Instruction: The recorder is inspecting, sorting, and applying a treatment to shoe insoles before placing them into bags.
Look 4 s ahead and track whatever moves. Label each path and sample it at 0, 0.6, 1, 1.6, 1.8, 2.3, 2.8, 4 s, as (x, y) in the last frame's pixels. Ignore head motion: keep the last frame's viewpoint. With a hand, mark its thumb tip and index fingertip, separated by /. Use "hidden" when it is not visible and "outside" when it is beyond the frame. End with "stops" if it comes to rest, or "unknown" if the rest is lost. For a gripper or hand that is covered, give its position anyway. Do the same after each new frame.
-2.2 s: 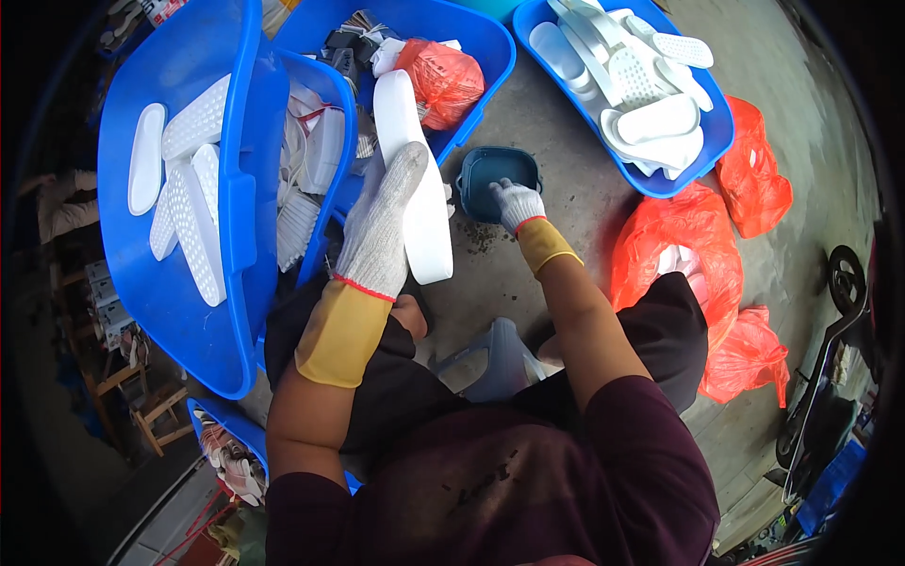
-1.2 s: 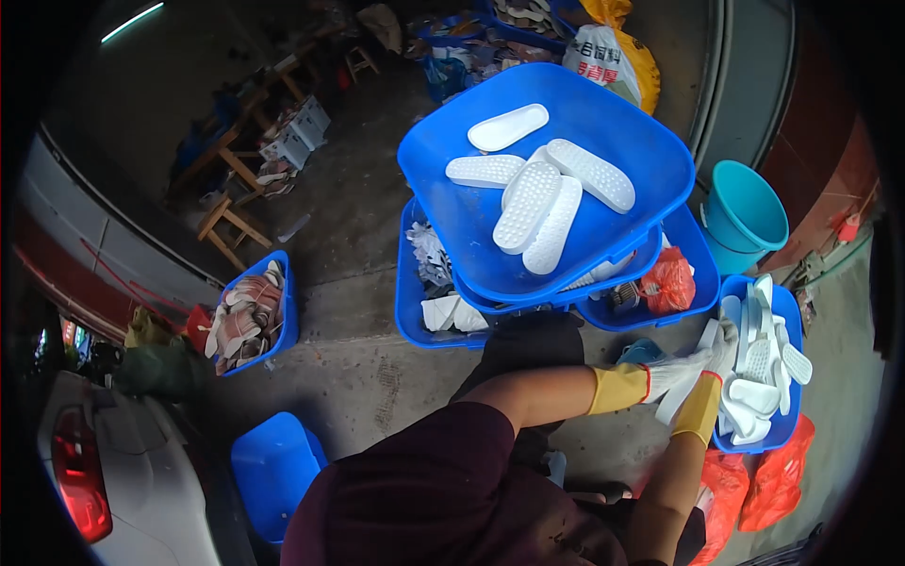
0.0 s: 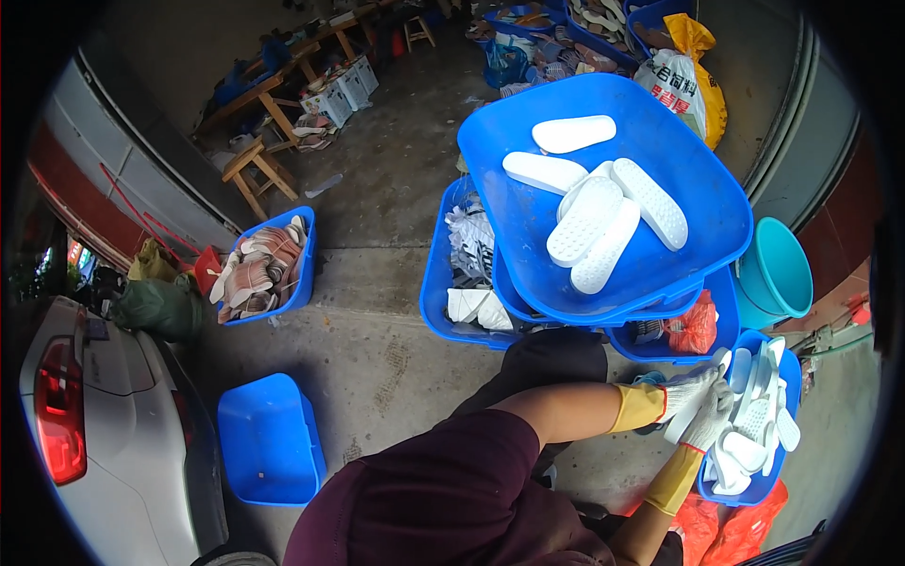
white shoe sole: (699, 395) (706, 424) (706, 381) (709, 431) (704, 412) (719, 405) (714, 434) (745, 375)
left hand: (717, 377)/(727, 379) (733, 413)/(739, 413) (723, 371)/(720, 372) (737, 421)/(739, 403) (732, 414)/(732, 387) (732, 410)/(736, 378) (733, 422)/(737, 399) (742, 394)/(744, 351)
right hand: (714, 392)/(711, 398) (745, 389)/(741, 381) (688, 425)/(690, 416) (758, 391)/(760, 383) (746, 383)/(749, 375) (685, 426)/(687, 424) (740, 410)/(744, 400) (690, 424)/(691, 423)

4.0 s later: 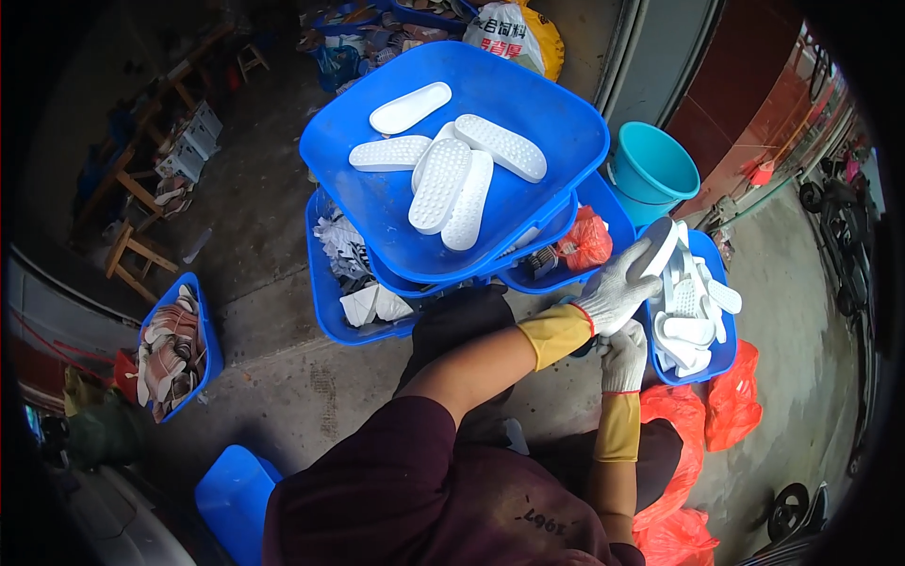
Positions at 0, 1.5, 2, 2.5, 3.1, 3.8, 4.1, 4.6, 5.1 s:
white shoe sole: (646, 263) hidden hidden hidden hidden hidden hidden (406, 116) (406, 116)
white shoe sole: hidden (637, 475) (639, 463) (621, 452) (608, 455) (586, 464) (658, 455) (596, 306) (564, 300)
left hand: (651, 281)/(636, 243) (579, 352)/(581, 341) (620, 381)/(626, 367) (608, 356)/(607, 343) (616, 360)/(614, 354) (604, 362)/(601, 357) (624, 345)/(616, 346) (592, 268)/(608, 292) (578, 267)/(566, 278)
right hand: (614, 328)/(614, 327) (617, 467)/(638, 488) (634, 488)/(626, 480) (612, 463)/(635, 461) (600, 464)/(622, 450) (587, 461)/(600, 455) (658, 451)/(668, 436) (588, 343)/(588, 319) (586, 329)/(590, 313)

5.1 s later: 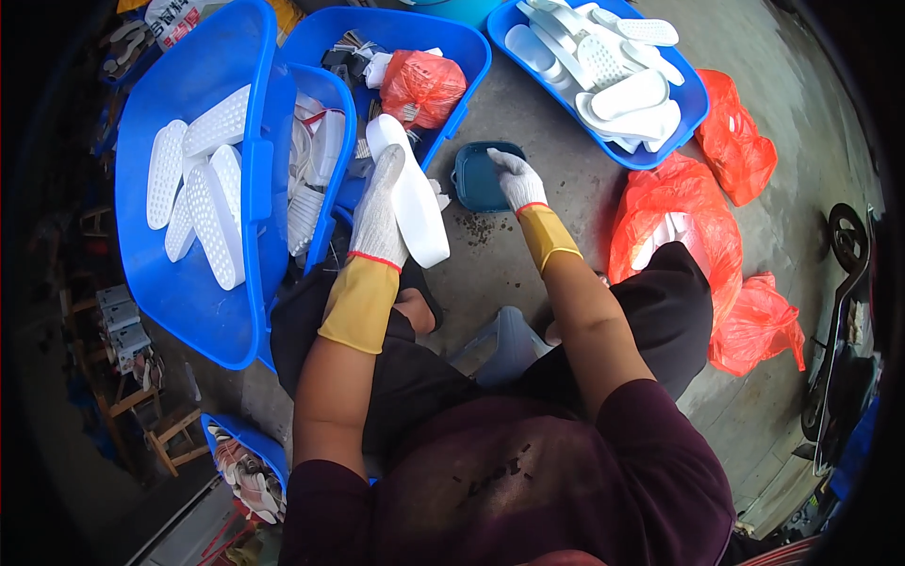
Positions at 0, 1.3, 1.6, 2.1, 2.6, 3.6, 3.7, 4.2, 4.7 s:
white shoe sole: (410, 191) (439, 162) (456, 172) (435, 165) (469, 168) (262, 88) (91, 106) hidden hidden
left hand: (375, 161)/(391, 167) (409, 139)/(446, 124) (427, 148)/(468, 137) (411, 139)/(462, 137) (449, 136)/(478, 123) (346, 117)/(265, 42) unknown
right hand: (481, 173)/(471, 153) (445, 169)/(430, 163) (472, 187)/(465, 185) (446, 197)/(431, 194) (477, 106)/(470, 104) (547, 67)/(537, 54) (642, 118)/(632, 93) (630, 309)/(628, 309) (619, 309)/(622, 291)

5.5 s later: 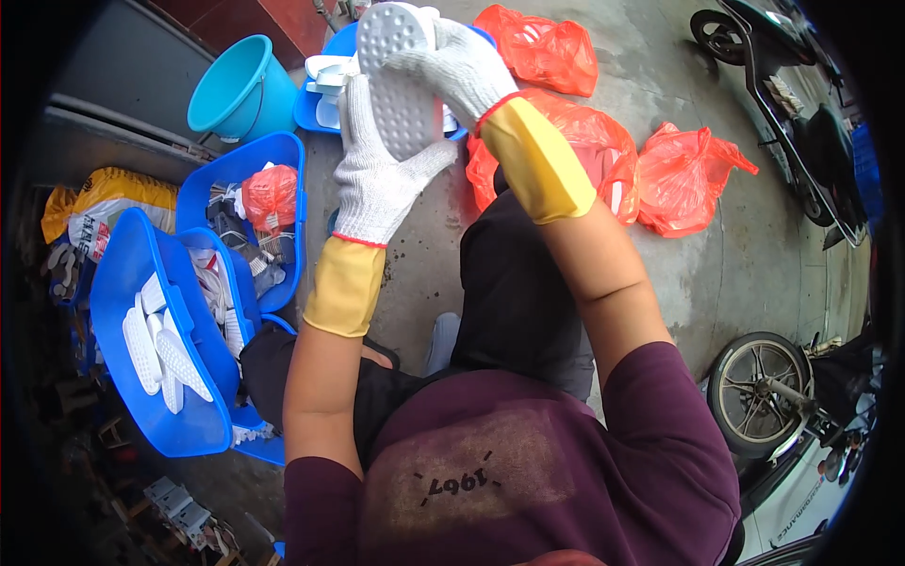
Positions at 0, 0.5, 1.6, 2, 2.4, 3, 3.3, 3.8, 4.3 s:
white shoe sole: (402, 85) (290, 223) (325, 251) (334, 251) (344, 259) (365, 262) (328, 258) (336, 253) (108, 266)
left hand: (449, 145)/(369, 79) (284, 228)/(311, 208) (304, 243)/(329, 230) (316, 242)/(340, 231) (323, 246)/(344, 235) (333, 249)/(358, 241) (305, 252)/(321, 239) (336, 243)/(318, 227) (139, 271)/(105, 262)
right hand: (406, 62)/(423, 41) (306, 256)/(316, 260) (332, 241)/(331, 245) (334, 251)/(328, 255) (340, 231)/(343, 232) (341, 207)/(334, 210) (331, 258)/(336, 262) (341, 231)/(331, 228) (313, 165)/(307, 170)

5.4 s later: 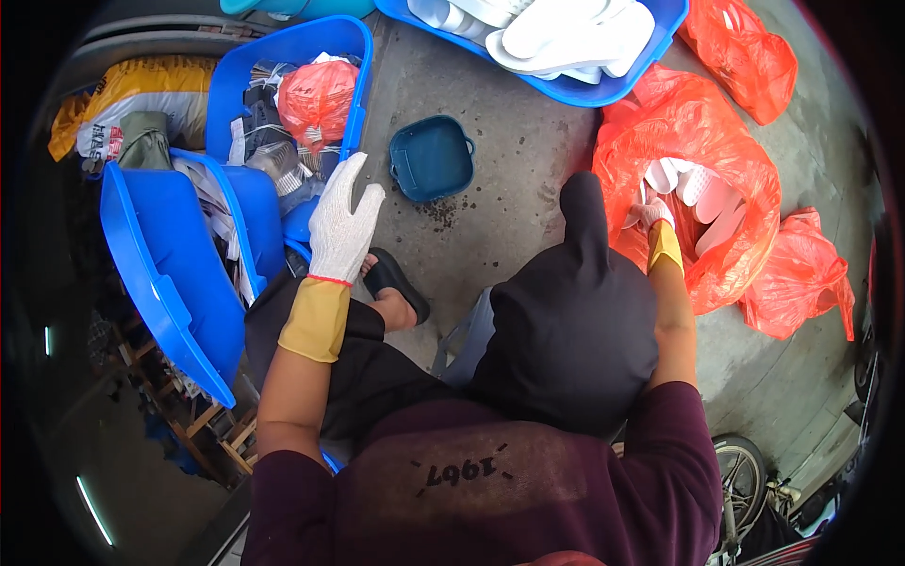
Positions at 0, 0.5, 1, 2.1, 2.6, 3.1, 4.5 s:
white shoe sole: (641, 209) (731, 193) (380, 256) (272, 242) stops
left hand: (376, 192)/(358, 161) (365, 200)/(330, 153) (330, 266)/(397, 235) (254, 262)/(289, 235) (256, 263)/(288, 238) (263, 266)/(288, 239) (256, 264)/(298, 238)
right hand: (632, 205)/(640, 192) (756, 208)/(763, 180) (352, 200)/(316, 171) (418, 135)/(414, 153) (437, 114)/(436, 99) (428, 109)/(418, 108) (496, 144)/(485, 135)

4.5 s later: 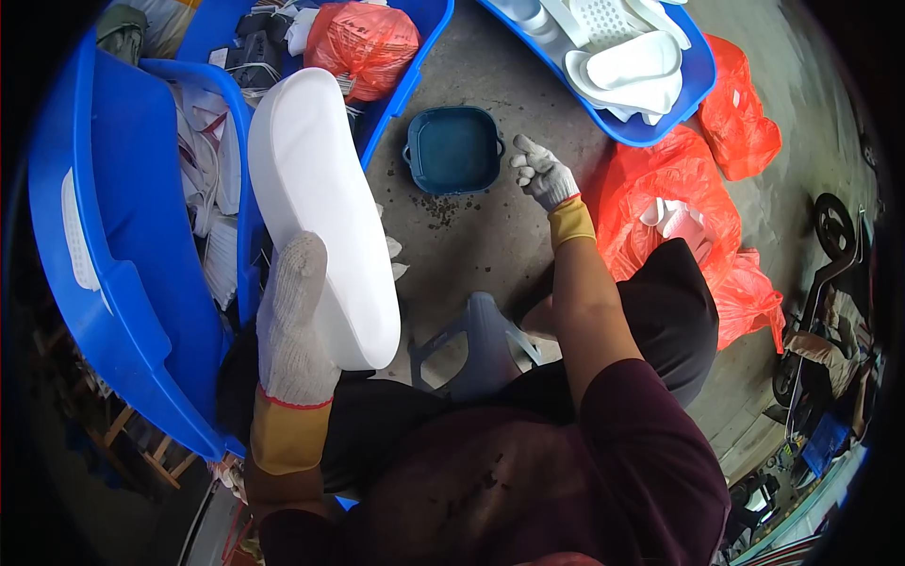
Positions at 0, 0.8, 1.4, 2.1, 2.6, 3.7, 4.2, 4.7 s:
white shoe sole: (324, 218) (354, 201) (425, 174) (472, 204) (432, 153) hidden hidden hidden
left hand: (305, 246)/(344, 214) (315, 195)/(366, 179) (397, 140)/(450, 117) (410, 171)/(495, 135) (358, 134)/(473, 122) unknown
right hand: (530, 153)/(516, 140) (462, 170)/(453, 155) (430, 120)/(416, 109) (483, 133)/(487, 138) (436, 262)/(428, 263) (721, 290)/(707, 252) (670, 217)/(655, 207) (677, 222)/(672, 215)

